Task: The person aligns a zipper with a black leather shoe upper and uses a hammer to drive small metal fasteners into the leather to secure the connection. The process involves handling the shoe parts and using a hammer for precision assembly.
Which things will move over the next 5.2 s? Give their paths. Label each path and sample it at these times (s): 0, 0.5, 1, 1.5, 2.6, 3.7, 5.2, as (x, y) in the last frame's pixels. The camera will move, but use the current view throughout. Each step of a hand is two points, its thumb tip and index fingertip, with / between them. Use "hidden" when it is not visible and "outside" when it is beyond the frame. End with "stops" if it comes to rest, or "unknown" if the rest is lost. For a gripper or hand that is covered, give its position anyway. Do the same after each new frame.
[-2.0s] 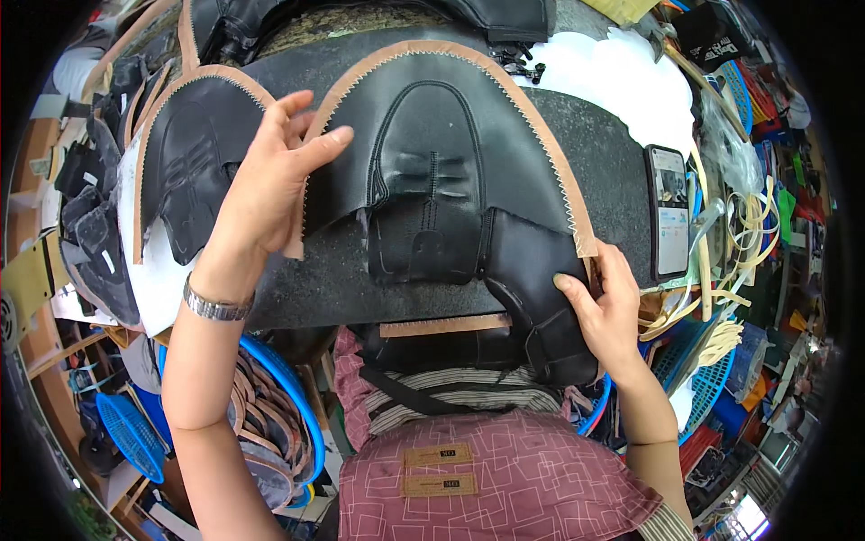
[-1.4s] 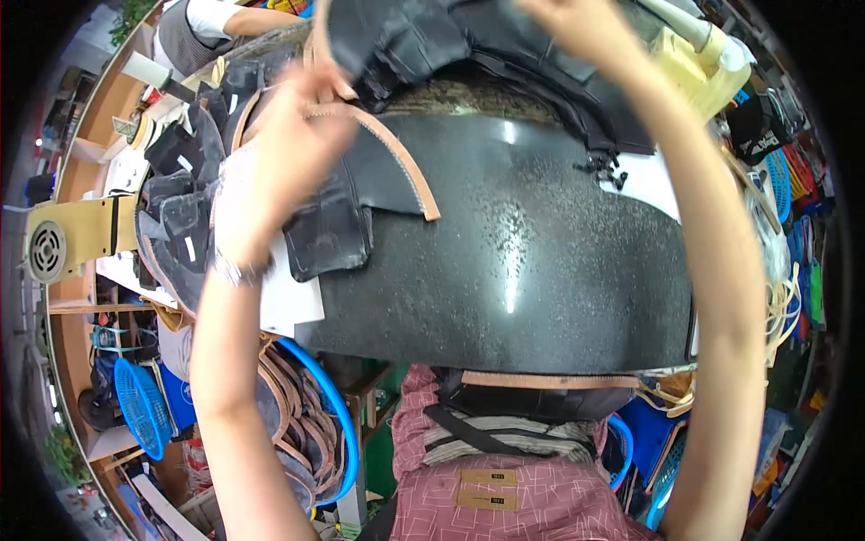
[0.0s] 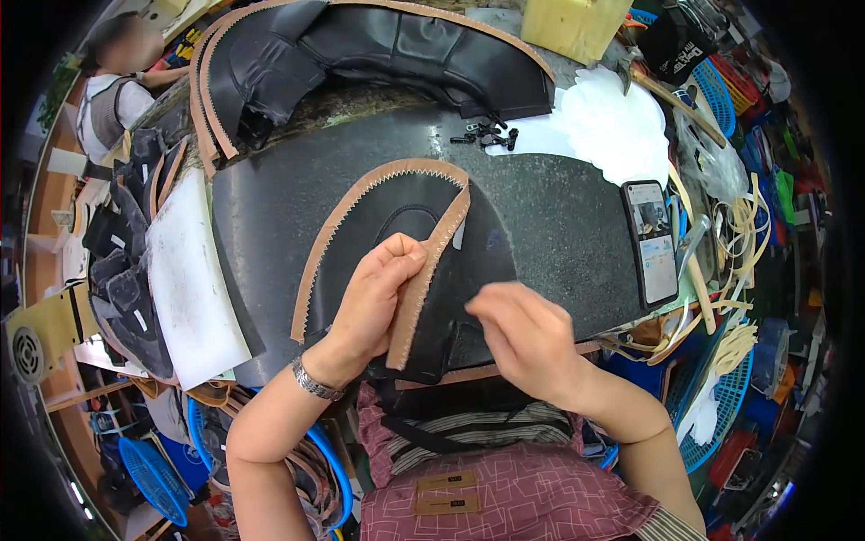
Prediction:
black shoe upper with tan trim: (399, 264) (391, 273) (387, 280) (382, 282) (375, 289) (372, 296) (396, 298)
small black zipper slider: hidden hidden hidden (507, 136) (463, 310) (458, 306) hidden
left hand: (417, 249)/(421, 263) (425, 325)/(448, 283) (435, 330)/(431, 284) (443, 335)/(440, 321) (450, 320)/(445, 309) (446, 313)/(444, 302) (441, 336)/(441, 329)
right hand: (488, 314)/(476, 293) (452, 321)/(457, 296) (449, 311)/(452, 298) (519, 161)/(512, 140) (468, 328)/(450, 264) (469, 312)/(441, 243) (531, 276)/(545, 263)

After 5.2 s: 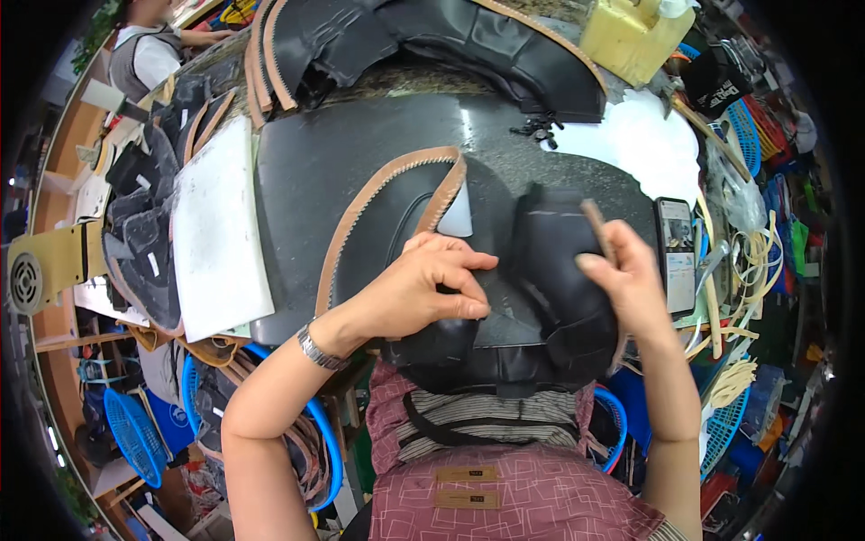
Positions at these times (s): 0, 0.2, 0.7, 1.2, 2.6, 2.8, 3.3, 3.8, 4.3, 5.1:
left hand: (482, 312)/(482, 306) (487, 307)/(484, 302) (483, 315)/(483, 308) (475, 287)/(473, 286) (477, 277)/(465, 282) (475, 277)/(462, 283) (478, 284)/(469, 287) (484, 317)/(481, 310) (472, 261)/(471, 273) (478, 289)/(462, 286)
right hand: (572, 267)/(585, 258) (533, 259)/(552, 230) (485, 243)/(491, 227) (505, 275)/(515, 264) (495, 299)/(507, 298) (499, 297)/(512, 301) (520, 282)/(520, 252) (493, 281)/(496, 270) (497, 317)/(497, 313) (491, 307)/(502, 297)

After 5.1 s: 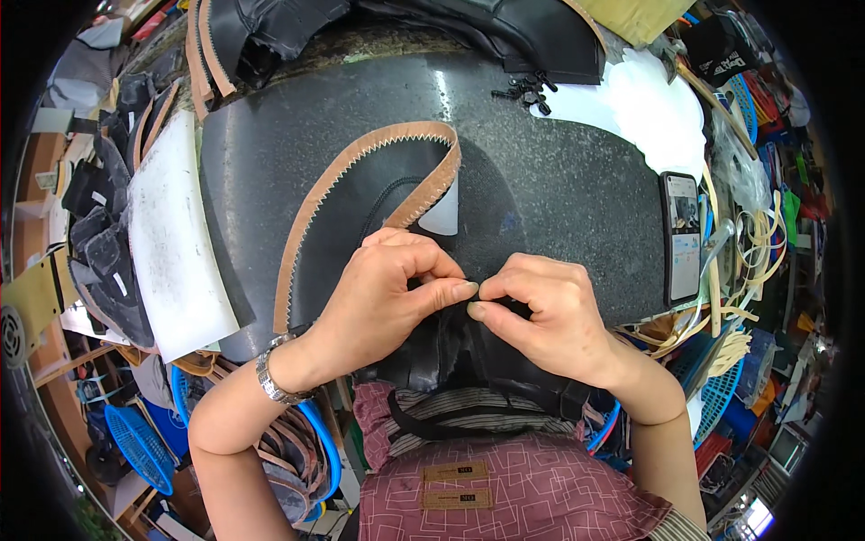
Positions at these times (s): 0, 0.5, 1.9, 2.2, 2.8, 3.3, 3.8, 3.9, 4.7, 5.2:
black shoe upper with tan trim: (419, 270) (414, 265) (416, 249) (377, 154) outside outside outside outside hidden hidden
stack of black shoe uppers: (403, 14) (403, 14) (403, 14) (403, 14) (403, 14) (403, 14) outside (379, 12) (357, 82) (290, 85)
black leather heel panel with tan strip: hidden hidden (438, 368) (438, 368) (492, 357) (508, 340) (496, 214) stops
left hand: (462, 290)/(443, 285) (458, 278)/(447, 278) (326, 190)/(300, 150) (222, 121)/(236, 92) (454, 395)/(466, 363) (441, 442)/(455, 434) (209, 43)/(194, 63) (212, 44)/(208, 66) (236, 197)/(240, 138) (169, 140)/(191, 144)
right hand: (478, 310)/(491, 298) (477, 338)/(468, 319) (541, 320)/(566, 284) (627, 180)/(626, 159) (521, 387)/(522, 359) (557, 383)/(550, 358) (452, 2)/outside outside (460, 33)/outside (430, 43)/outside

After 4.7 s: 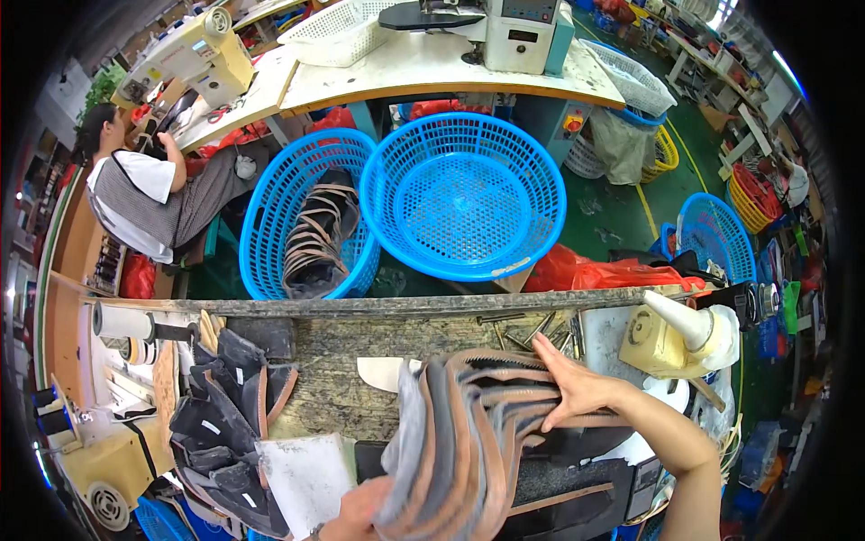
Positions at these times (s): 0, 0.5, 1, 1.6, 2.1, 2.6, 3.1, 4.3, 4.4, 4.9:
stack of black shoe uppers: (466, 433) (425, 440) (418, 402) (464, 172) (456, 205) (425, 208) (453, 184) stops
black leather heel panel with tan strip: (561, 511) (561, 511) (561, 511) (561, 511) (561, 511) (561, 511) (561, 511) (526, 341) stops
pile of black uppers with white labels: (223, 426) (223, 426) (223, 426) (223, 426) (223, 426) (223, 426) (223, 426) (232, 402) (235, 410) (241, 416)
left hand: (400, 512)/(397, 478) (334, 468)/(338, 453) (280, 426)/(303, 409) (361, 167)/(372, 174) (367, 210)/(364, 204) (261, 461)/(254, 445) outside (217, 492)/(207, 488) (223, 487)/(215, 482) (233, 500)/(222, 484)
right hand: (540, 432)/(530, 342) (525, 461)/(496, 381) (510, 403)/(489, 358) (516, 183)/(513, 155) (516, 263)/(528, 247) (436, 252)/(418, 231) (550, 490)/(534, 488) (454, 394)/(440, 358) (363, 414)/(360, 387) (249, 388)/(262, 374)

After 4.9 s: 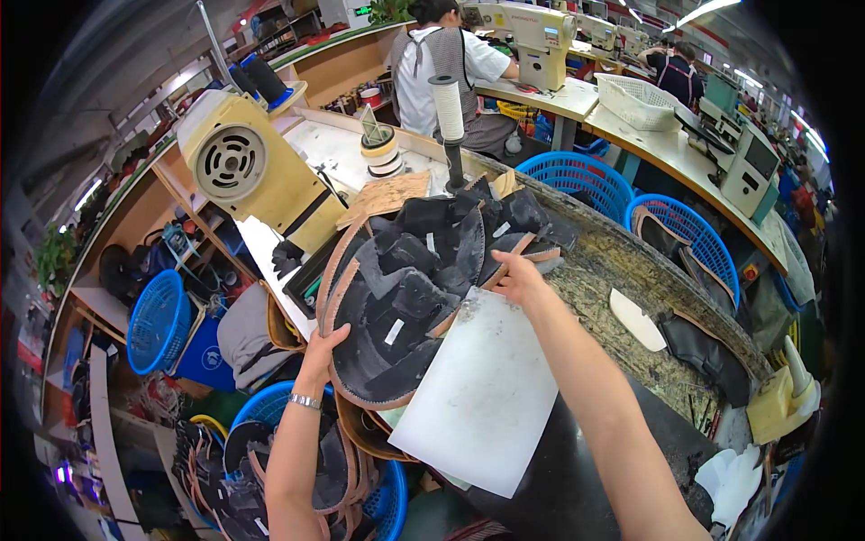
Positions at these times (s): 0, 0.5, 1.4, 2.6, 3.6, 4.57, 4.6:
white rectangular board: (480, 392) (475, 404) (516, 501) stops
pile of black uppers with white labels: (412, 284) (413, 291) (426, 268) (525, 327) (537, 368) (534, 376) (532, 377)
black shoe upper with grey lining: hidden hidden hidden (450, 419) (471, 496) (416, 430) (416, 431)
left hand: (346, 327)/(342, 309) (352, 321)/(353, 311) (338, 285)/(352, 290) (408, 378)/(413, 363) (386, 528)/(418, 521) (469, 369)/(440, 369) (465, 368)/(439, 367)
right hand: (488, 252)/(491, 260) (489, 282)/(512, 271) (483, 248)/(488, 245) (482, 340)/(478, 330) (455, 323)/(457, 309) (537, 354)/(547, 367) (536, 355)/(546, 367)

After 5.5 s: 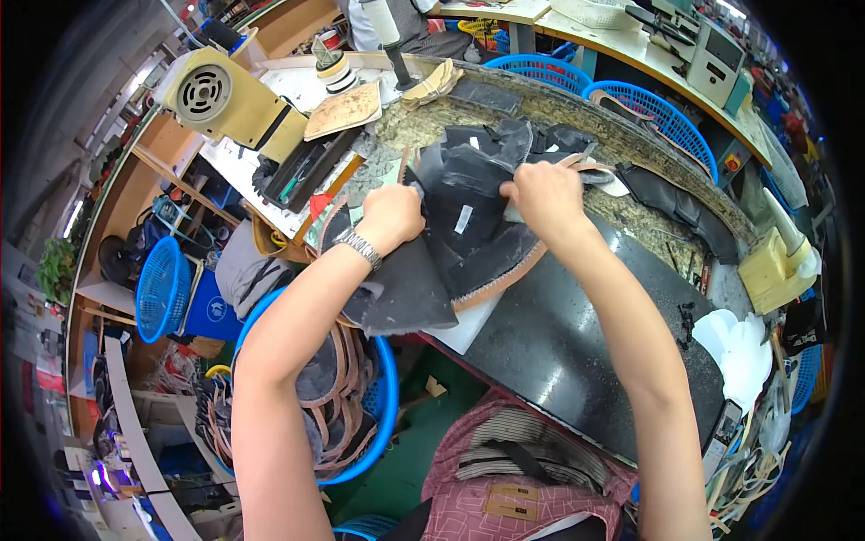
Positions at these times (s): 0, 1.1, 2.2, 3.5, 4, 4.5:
pile of black uppers with white labels: (480, 210) (505, 178) (500, 198) stops
black shoe upper with grey lining: (399, 277) (350, 161) outside (634, 441) (641, 434) (640, 436)
steel hammer with wooden handle: (778, 357) (778, 357) (778, 357) (650, 480) (659, 455) (663, 450)
left hand: (413, 217)/(401, 210) (286, 56)/(288, 61) (662, 526)/(667, 515) (612, 425)/(611, 410) (596, 425)/(611, 415) (597, 427)/(609, 417)
right hand: (492, 187)/(516, 190) (426, 284)/(441, 213) (707, 520)/(715, 509) (639, 476)/(644, 459) (643, 458)/(652, 436) (649, 454)/(653, 431)

